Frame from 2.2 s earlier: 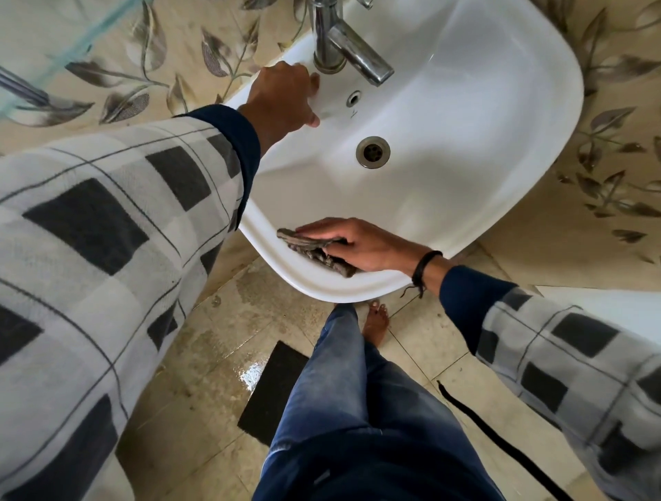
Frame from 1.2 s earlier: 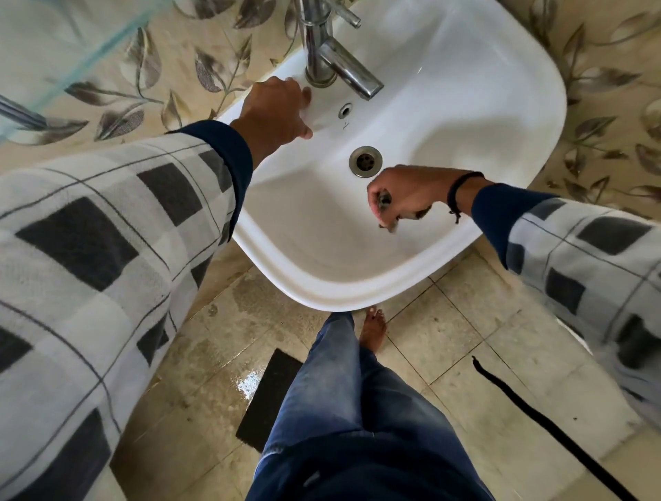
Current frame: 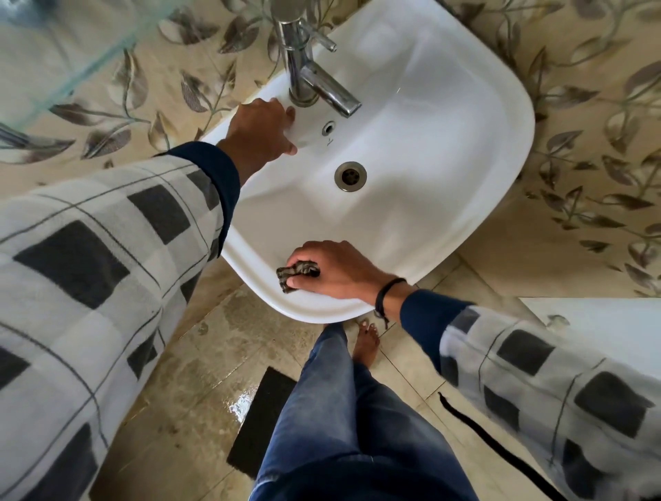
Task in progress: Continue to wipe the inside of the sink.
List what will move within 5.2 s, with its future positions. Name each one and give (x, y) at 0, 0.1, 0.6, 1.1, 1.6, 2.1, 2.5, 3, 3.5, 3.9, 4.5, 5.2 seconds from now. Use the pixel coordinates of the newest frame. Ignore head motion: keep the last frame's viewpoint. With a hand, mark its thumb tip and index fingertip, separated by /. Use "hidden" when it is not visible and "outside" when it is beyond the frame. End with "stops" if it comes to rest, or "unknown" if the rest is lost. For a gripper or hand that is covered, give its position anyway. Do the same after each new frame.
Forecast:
brown checkered rag: (296, 274) (297, 275) (299, 284) (322, 293) (317, 268) (340, 265) (370, 255) (337, 294) (403, 191) (396, 269) (354, 216) (311, 267)
left hand: (293, 152)/(277, 119) (292, 152)/(277, 120) (292, 147)/(288, 104) (271, 177)/(273, 129) (253, 169)/(274, 131) stops
right hand: (291, 279)/(289, 268) (291, 277)/(289, 265) (297, 290)/(286, 275) (318, 304)/(308, 293) (304, 261)/(296, 256) (325, 256)/(314, 243) (348, 245)/(345, 235) (332, 302)/(328, 302) (383, 173)/(379, 172) (371, 280)/(368, 264) (335, 204)/(326, 199) (291, 288)/(298, 262)

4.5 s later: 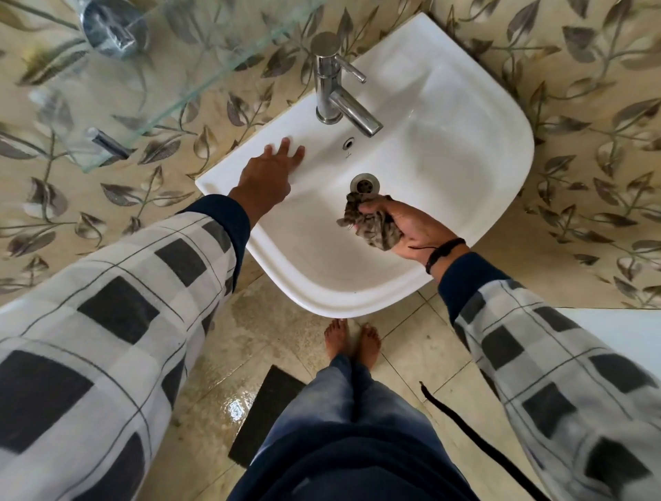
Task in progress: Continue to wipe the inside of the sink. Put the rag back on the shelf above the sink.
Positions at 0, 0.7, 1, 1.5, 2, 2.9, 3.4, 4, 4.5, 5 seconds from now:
brown checkered rag: (373, 223) (331, 268) (333, 262) (374, 184) (334, 280) (358, 196) (361, 186) (389, 166) (343, 185) (358, 185)
left hand: (279, 177)/(300, 145) (278, 178)/(300, 145) (279, 178)/(299, 145) (279, 177)/(300, 143) (276, 176)/(302, 143) (278, 176)/(301, 142) (278, 176)/(302, 142) (279, 179)/(303, 145) (302, 166)/(308, 138) (363, 200)/(354, 146)
right hand: (357, 212)/(349, 208) (313, 285)/(318, 263) (324, 277)/(323, 264) (386, 194)/(371, 170) (351, 285)/(326, 278) (389, 209)/(359, 201) (354, 203)/(356, 189) (397, 170)/(409, 145) (363, 170)/(346, 146) (377, 175)/(356, 142)

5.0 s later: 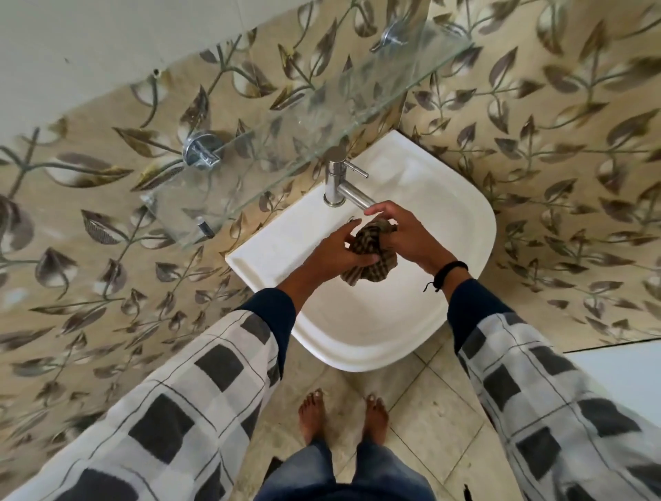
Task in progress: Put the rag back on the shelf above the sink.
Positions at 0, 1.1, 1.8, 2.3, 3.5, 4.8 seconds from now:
brown checkered rag: (371, 250) (369, 225) (389, 216) (401, 232) (385, 241) (278, 165)
left hand: (378, 261)/(364, 222) (337, 200)/(350, 219) (371, 190)/(366, 189) (356, 211)/(349, 182) (340, 230)/(329, 182) (249, 195)/(258, 181)
right hand: (385, 242)/(366, 219) (376, 202)/(380, 173) (421, 204)/(429, 185) (468, 207)/(472, 190) (433, 200)/(434, 199) (316, 143)/(311, 113)

